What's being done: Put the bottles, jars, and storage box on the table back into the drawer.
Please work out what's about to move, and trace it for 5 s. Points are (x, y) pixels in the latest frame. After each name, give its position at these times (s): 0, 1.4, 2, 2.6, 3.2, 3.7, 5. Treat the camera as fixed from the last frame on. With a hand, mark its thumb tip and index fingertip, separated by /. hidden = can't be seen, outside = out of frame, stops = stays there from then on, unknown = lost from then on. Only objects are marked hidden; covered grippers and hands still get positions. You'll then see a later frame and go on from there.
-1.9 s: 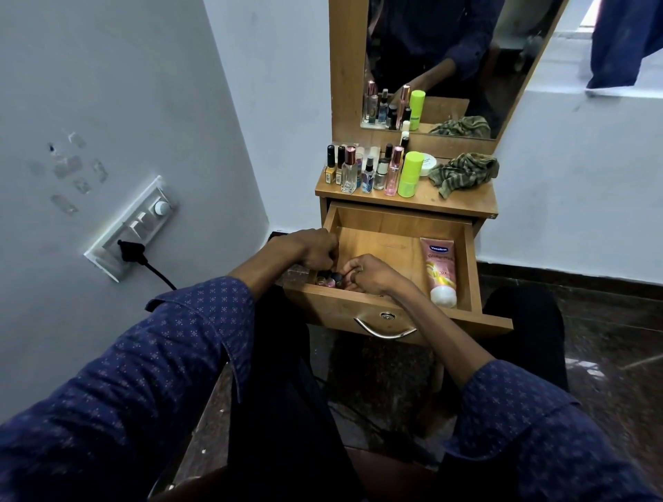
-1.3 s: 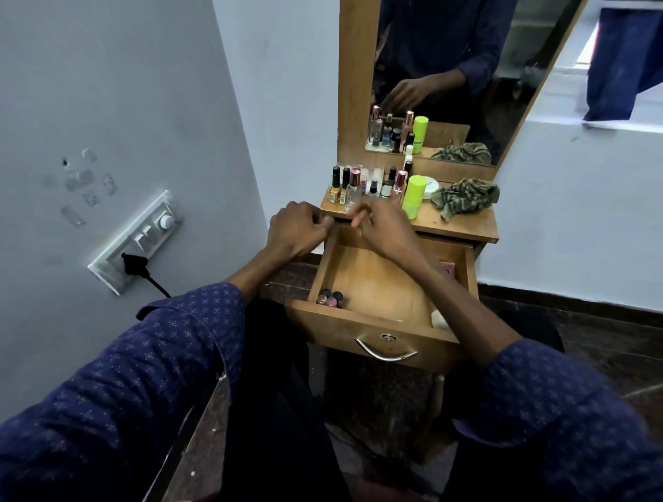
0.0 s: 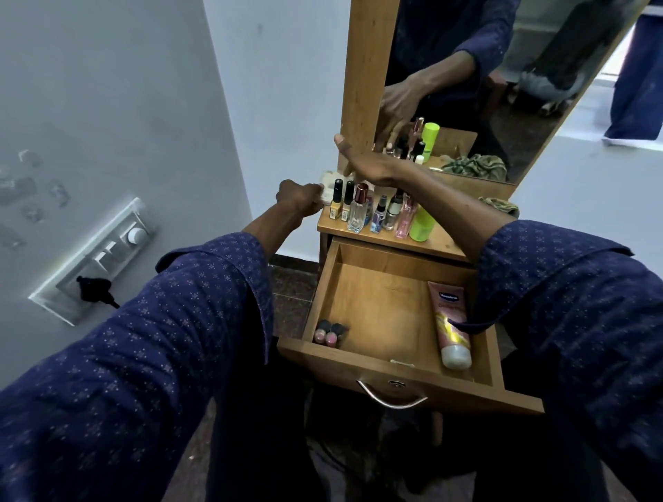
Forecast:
clear plastic storage box: (329, 186) (332, 270) (383, 288) (367, 289) (367, 291) (365, 296) (368, 298)
amber nail polish with black cap: (336, 201) (336, 201) (336, 201) (336, 201) (336, 201) (336, 201) (322, 204)
left hand: (322, 189)/(312, 195) (291, 269)/(300, 273) (341, 284)/(335, 265) (347, 303)/(338, 277) (345, 302)/(339, 279) (344, 280)/(337, 274) (310, 194)/(316, 192)
right hand: (338, 137)/(347, 173) (350, 283)/(353, 281) (399, 286)/(403, 292) (378, 288)/(390, 288) (389, 306)/(382, 300) (381, 291)/(387, 291) (344, 187)/(342, 181)

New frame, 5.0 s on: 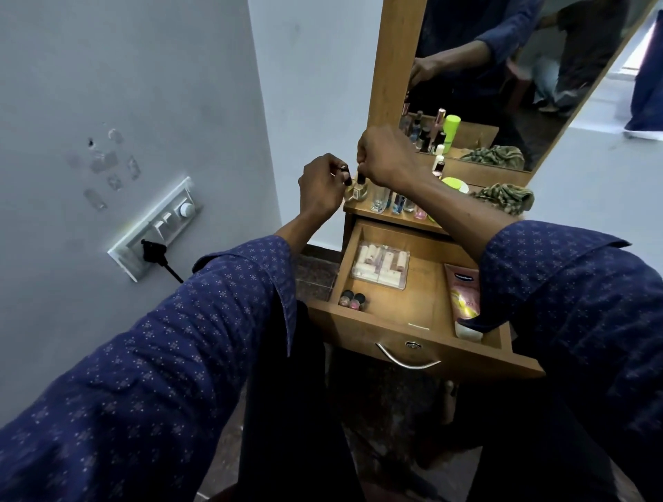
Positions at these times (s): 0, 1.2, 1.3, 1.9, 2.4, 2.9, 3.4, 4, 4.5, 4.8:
amber nail polish with black cap: (348, 186) (368, 268) (368, 269) (360, 276) (351, 281) stops
pale gold nail polish with black cap: (359, 187) (390, 272) (386, 274) (372, 285) (364, 285) stops
left hand: (338, 176)/(344, 174) (369, 252)/(358, 240) (373, 255)/(365, 243) (368, 264)/(355, 260) (361, 272)/(358, 265) (359, 279)/(357, 268) (357, 277)/(356, 267) (355, 279)/(354, 266) (353, 285)/(357, 263) (353, 285)/(358, 264)
right hand: (370, 169)/(368, 164) (402, 260)/(399, 254) (397, 260)/(399, 256) (369, 267)/(382, 276) (365, 274)/(376, 274) (364, 270)/(373, 274) (364, 269)/(371, 273) (365, 273)/(372, 275) (377, 262)/(372, 275) (370, 264)/(367, 276)

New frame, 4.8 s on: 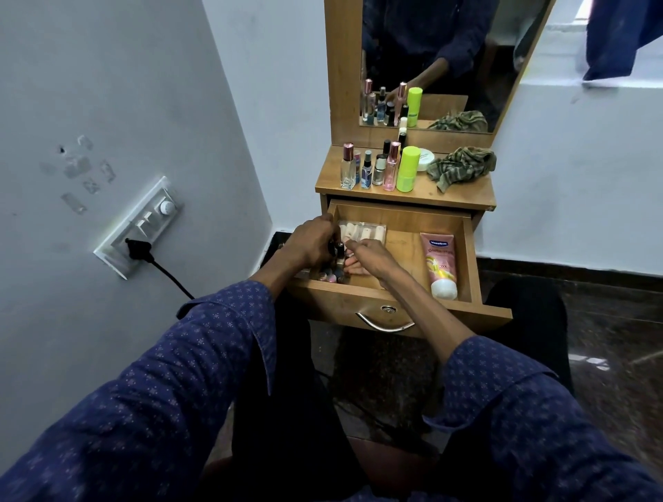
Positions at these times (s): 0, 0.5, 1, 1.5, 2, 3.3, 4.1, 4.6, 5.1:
clear nail polish with black cap: (378, 171) (378, 171) (378, 171) (378, 174) (377, 170) (365, 193) (348, 262) (348, 268) (348, 275)
green nail polish with black cap: hidden hidden hidden (403, 140) (408, 140) (385, 188) (359, 250) (355, 254) hidden
left hand: (331, 260)/(334, 240) (354, 209)/(342, 205) (378, 140)/(374, 137) (382, 160)/(384, 151) (377, 159)/(380, 153) (364, 187)/(365, 179) (344, 259)/(350, 249) (348, 268)/(352, 255) (345, 281)/(354, 272)
right hand: (346, 239)/(346, 251) (372, 205)/(370, 208) (413, 133)/(412, 133) (411, 135)/(399, 122) (418, 133)/(413, 130) (395, 174)/(394, 168) (362, 249)/(351, 243) (367, 258)/(361, 246) (359, 284)/(360, 278)

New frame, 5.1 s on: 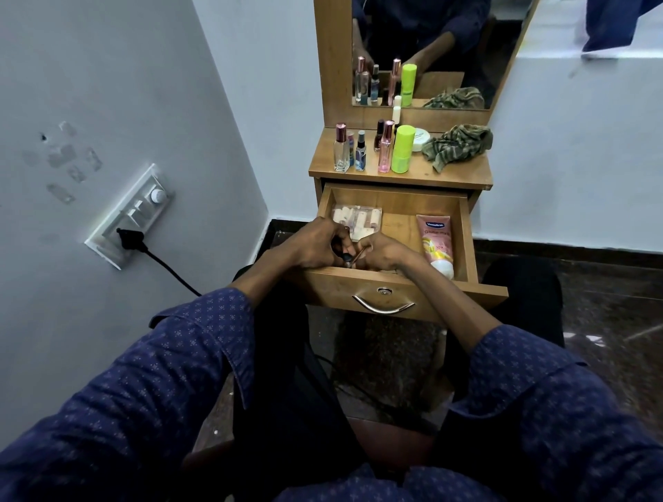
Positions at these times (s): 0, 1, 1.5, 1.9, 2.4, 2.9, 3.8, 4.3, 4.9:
dark maroon nail polish with black cap: (379, 136) (379, 136) (379, 136) (379, 136) (379, 136) (379, 133) (411, 124) (358, 223) (328, 238)
dark nail polish with white cap: (396, 116) (396, 116) (396, 116) (396, 116) (396, 116) (400, 121) (431, 121) (377, 219) (347, 242)
left hand: (341, 265)/(349, 255) (340, 266)/(349, 257) (360, 220)/(357, 219) (362, 136)/(364, 135) (373, 117)/(383, 110) (378, 122)/(378, 119) (411, 114)/(412, 113) (361, 215)/(358, 213) (332, 233)/(325, 228)
right hand: (356, 268)/(356, 262) (359, 271)/(355, 264) (383, 215)/(380, 213) (406, 129)/(407, 129) (410, 112)/(400, 98) (401, 118)/(399, 114) (430, 116)/(439, 107) (374, 210)/(385, 211) (344, 233)/(357, 238)

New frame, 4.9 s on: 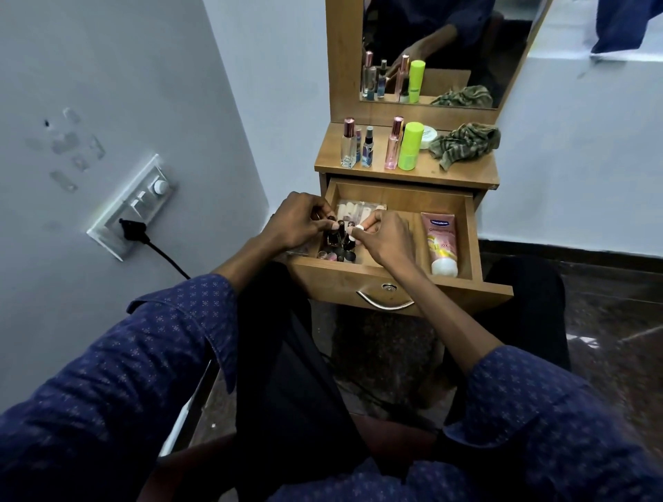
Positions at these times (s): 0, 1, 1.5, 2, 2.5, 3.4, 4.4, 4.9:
dark maroon nail polish with black cap: (334, 234) (330, 239) (327, 246) (325, 248) (327, 249) (331, 249) (328, 243) (328, 243)
dark nail polish with white cap: (352, 238) (344, 243) (340, 245) stops
left hand: (337, 229)/(331, 224) (327, 240)/(328, 235) (328, 243)/(327, 237) (326, 244)/(328, 238) (329, 243)/(333, 238) (338, 244)/(338, 237) (389, 139)/(387, 118) (407, 135)/(401, 122)
right hand: (349, 229)/(362, 234) (340, 238)/(348, 237) (350, 247)/(337, 238) (348, 244)/(338, 239) (359, 245)/(349, 248) (363, 250)/(347, 253) (420, 141)/(432, 121) (404, 151)/(419, 127)

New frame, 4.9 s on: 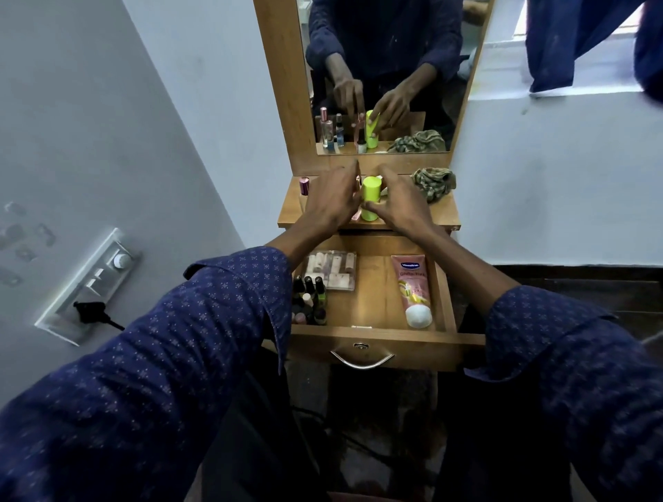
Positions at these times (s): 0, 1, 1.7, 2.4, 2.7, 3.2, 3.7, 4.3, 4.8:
pink perfume bottle: (356, 203) (369, 260) (372, 265) (363, 266) stops
lime green bottle: (371, 198) (388, 255) (390, 264) (381, 269) stops
small blue patterned bottle: (327, 202) (327, 202) (327, 202) (327, 202) (327, 202) (328, 198) (330, 211) (341, 273) (332, 288)
pale blue nail polish with black cap: hidden (358, 194) (358, 194) (358, 194) (358, 194) (358, 195) (364, 209) (357, 267) (348, 293)
left hand: (362, 189)/(354, 177) (366, 259)/(373, 235) (375, 269)/(377, 239) (331, 240)/(331, 229) (327, 226)/(322, 209) (330, 200)/(322, 180) (323, 203)/(326, 201) (345, 260)/(340, 259) (338, 280)/(336, 277)
right hand: (362, 203)/(373, 179) (379, 262)/(391, 240) (383, 271)/(394, 250) (378, 231)/(384, 224) (360, 200)/(367, 182) (356, 188)/(358, 177) (366, 201)/(372, 193) (360, 260)/(365, 254) (347, 285)/(353, 281)

